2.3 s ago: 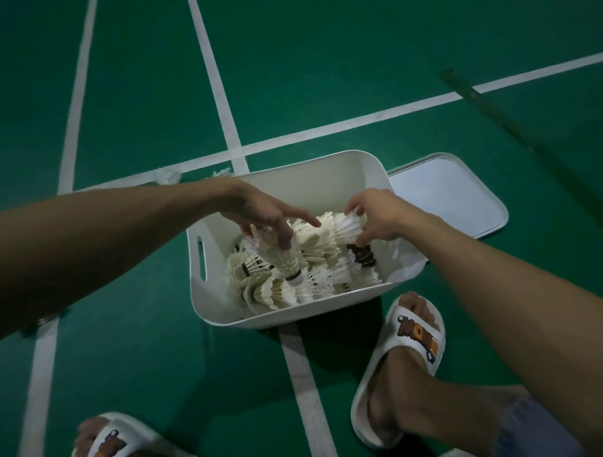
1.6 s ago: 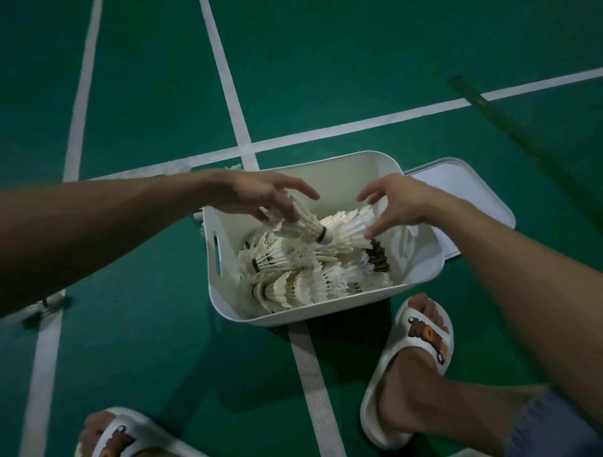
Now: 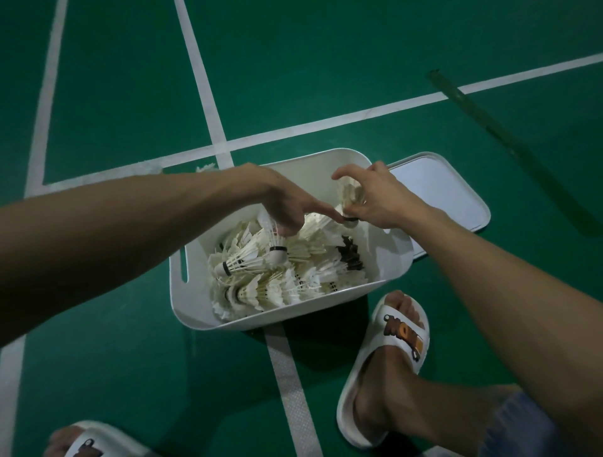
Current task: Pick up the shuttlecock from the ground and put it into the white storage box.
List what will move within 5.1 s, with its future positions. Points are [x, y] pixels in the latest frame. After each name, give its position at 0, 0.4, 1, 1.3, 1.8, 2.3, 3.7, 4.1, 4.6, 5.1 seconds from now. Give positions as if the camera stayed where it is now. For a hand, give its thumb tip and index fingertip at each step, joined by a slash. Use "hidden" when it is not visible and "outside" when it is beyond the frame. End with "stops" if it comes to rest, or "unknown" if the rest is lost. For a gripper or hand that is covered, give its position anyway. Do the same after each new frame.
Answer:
white feather shuttlecock: [351, 200] [347, 205] [340, 224] [336, 223] hidden hidden hidden hidden hidden hidden
white feather shuttlecock: [274, 239] [272, 240] [269, 240] [276, 202] [241, 205] [230, 193] [212, 233] [211, 228] [190, 239] hidden
right hand: [342, 208]/[332, 173] [338, 223]/[347, 189] [340, 239]/[334, 206] [323, 199]/[330, 177] [241, 223]/[240, 176] [226, 206]/[238, 168] [211, 255]/[211, 215] [211, 249]/[216, 210] [133, 211]/[145, 190] [55, 289]/[72, 258]

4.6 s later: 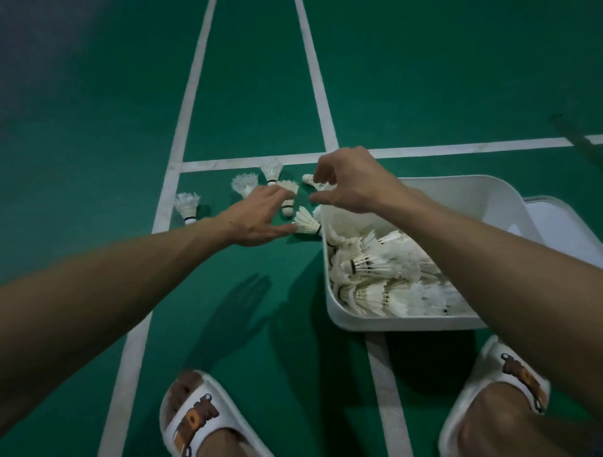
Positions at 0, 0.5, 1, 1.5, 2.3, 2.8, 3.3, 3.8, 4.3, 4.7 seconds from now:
white feather shuttlecock: [141, 263] [141, 263] [161, 256] [181, 236] [251, 215] [327, 220] [316, 217] [307, 224] [312, 219] [325, 209]
white feather shuttlecock: [187, 207] [187, 207] [187, 207] [196, 213] [258, 184] [335, 190] [322, 188] [309, 196] [316, 190] [328, 178]
white feather shuttlecock: [245, 186] [245, 186] [245, 186] [241, 191] [298, 155] [384, 210] [355, 225] [343, 230] [344, 232] [347, 238]
left hand: [298, 225]/[294, 194] [156, 267]/[146, 241] [163, 254]/[168, 210] [188, 221]/[194, 186] [253, 193]/[270, 177] [330, 202]/[342, 175] [316, 200]/[330, 179] [301, 210]/[316, 188] [308, 203]/[322, 182] [320, 194]/[335, 170]
right hand: [307, 196]/[315, 181] [207, 250]/[218, 227] [214, 215]/[222, 192] [233, 203]/[230, 171] [296, 139]/[279, 120] [392, 214]/[373, 185] [354, 237]/[351, 199] [353, 236]/[352, 226] [359, 236]/[351, 224] [364, 223]/[364, 211]

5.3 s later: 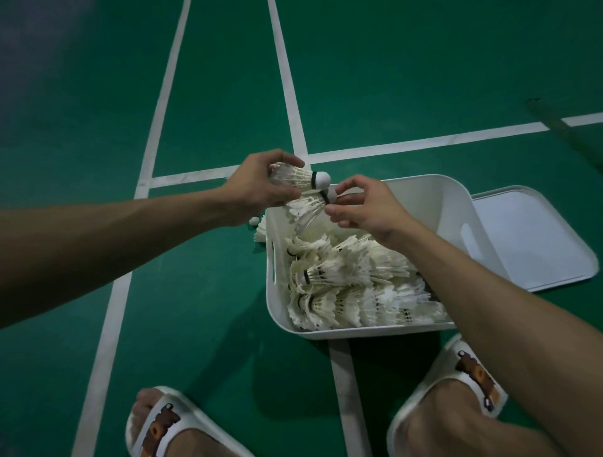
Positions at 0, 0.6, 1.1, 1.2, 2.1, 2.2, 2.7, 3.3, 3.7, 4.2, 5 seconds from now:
white feather shuttlecock: [309, 207] [323, 201] [305, 231] [303, 233] [317, 229] [317, 231] [314, 226] [320, 231] hidden hidden hidden
white feather shuttlecock: [300, 177] [301, 176] [279, 184] [275, 186] [279, 188] [279, 188] [284, 193] [293, 199] [326, 214] [352, 216] [333, 224]
left hand: [299, 197]/[302, 168] [295, 192]/[301, 168] [275, 197]/[281, 175] [270, 199]/[275, 178] [274, 201]/[280, 179] [273, 201]/[280, 179] [276, 205]/[281, 176] [290, 210]/[297, 180] [327, 229]/[333, 197] [314, 238]/[328, 213] [306, 230]/[324, 210]
right hand: [326, 214]/[335, 197] [327, 195]/[339, 183] [312, 235]/[319, 215] [311, 235]/[325, 219] [315, 242]/[314, 207] [316, 247]/[316, 211] [322, 238]/[310, 207] [324, 248]/[322, 206] [330, 231]/[322, 177] [353, 226]/[348, 198] [331, 235]/[333, 208]

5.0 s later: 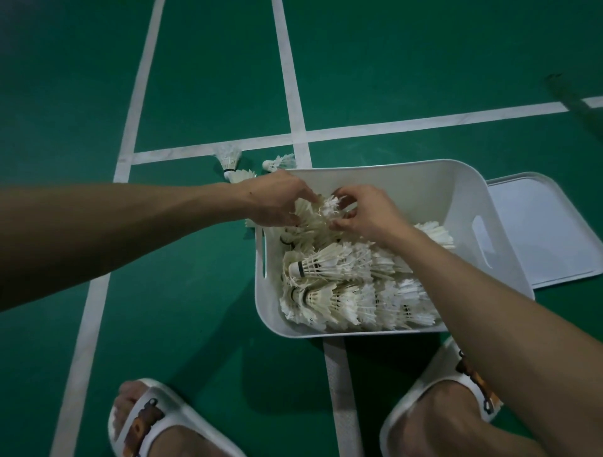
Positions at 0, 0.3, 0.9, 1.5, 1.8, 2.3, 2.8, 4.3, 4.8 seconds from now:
white feather shuttlecock: [228, 159] [228, 159] [228, 159] [228, 159] [231, 157] [223, 154] [264, 96] [270, 198] [269, 200]
white feather shuttlecock: [241, 177] [241, 177] [241, 177] [241, 177] [241, 169] [239, 145] [294, 49] [309, 180] [305, 179]
white feather shuttlecock: [280, 164] [280, 164] [280, 164] [280, 164] [271, 166] [274, 142] [343, 91] [345, 207] [341, 206]
left hand: [301, 218]/[322, 196] [304, 215]/[321, 192] [223, 160]/[220, 148] [243, 183]/[239, 148] [245, 179]/[240, 170] [240, 159]/[233, 151] [281, 70]/[264, 67] [298, 182]/[296, 160] [294, 183]/[294, 160]
right hand: [329, 224]/[332, 193] [333, 222]/[343, 191] [275, 143]/[284, 127] [261, 161]/[265, 141] [269, 172]/[268, 156] [284, 148]/[274, 128] [355, 107]/[357, 69] [353, 200]/[361, 183] [346, 196]/[354, 181]

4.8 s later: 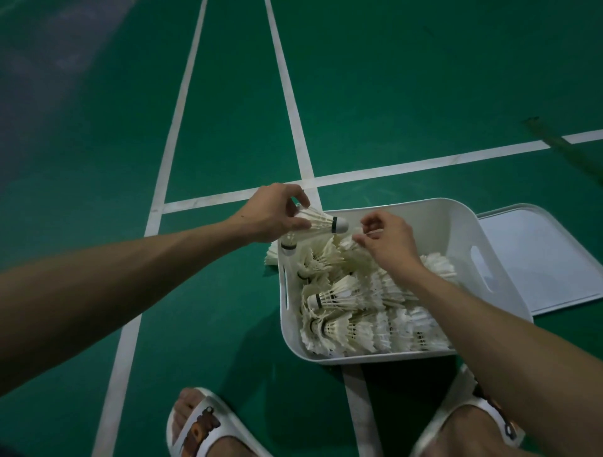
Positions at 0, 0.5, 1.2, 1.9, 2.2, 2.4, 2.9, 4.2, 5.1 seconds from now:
white feather shuttlecock: [288, 240] [290, 246] [313, 247] [330, 258] [318, 272] [318, 271] [316, 272] [425, 229] [396, 240]
white feather shuttlecock: [320, 222] [321, 228] [354, 240] [404, 237] [396, 234] [394, 232] [371, 243] [384, 247] hidden
left hand: [310, 225]/[308, 206] [304, 234]/[309, 213] [340, 238]/[350, 212] [345, 239]/[365, 210] [333, 253]/[373, 229] [334, 253]/[372, 227] [329, 254]/[367, 226] [373, 259]/[398, 224] [345, 255]/[389, 233]
right hand: [355, 234]/[361, 221] [357, 247]/[361, 219] [373, 238]/[375, 207] [398, 238]/[395, 198] [386, 236]/[385, 205] [383, 239]/[389, 221] [375, 250]/[373, 246] [421, 239]/[414, 198] [395, 247]/[395, 218]

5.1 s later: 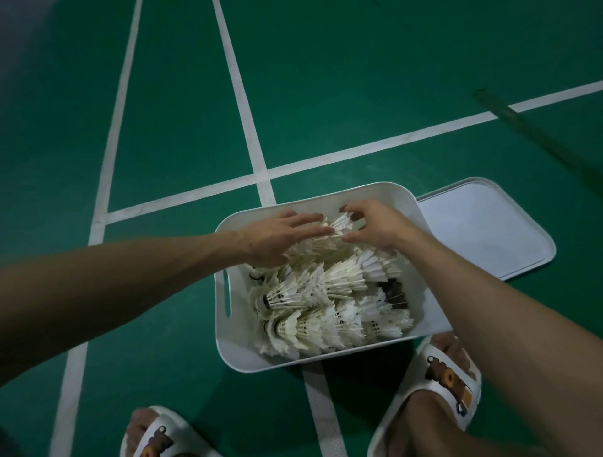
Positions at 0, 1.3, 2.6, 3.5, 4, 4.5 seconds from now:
white feather shuttlecock: hidden [211, 252] [247, 261] [236, 210] [268, 276] [279, 249]
white feather shuttlecock: hidden hidden [250, 230] [271, 186] [303, 274] [313, 262]
white feather shuttlecock: hidden hidden [272, 232] [341, 139] [368, 212] [376, 215]
left hand: [292, 250]/[334, 223] [232, 184]/[231, 173] [247, 236]/[250, 225] [248, 175]/[268, 166] [289, 259]/[333, 221] [301, 246]/[360, 225]
right hand: [340, 237]/[340, 206] [266, 181]/[274, 172] [260, 230]/[244, 219] [353, 151]/[353, 121] [369, 218]/[369, 182] [374, 222]/[379, 192]

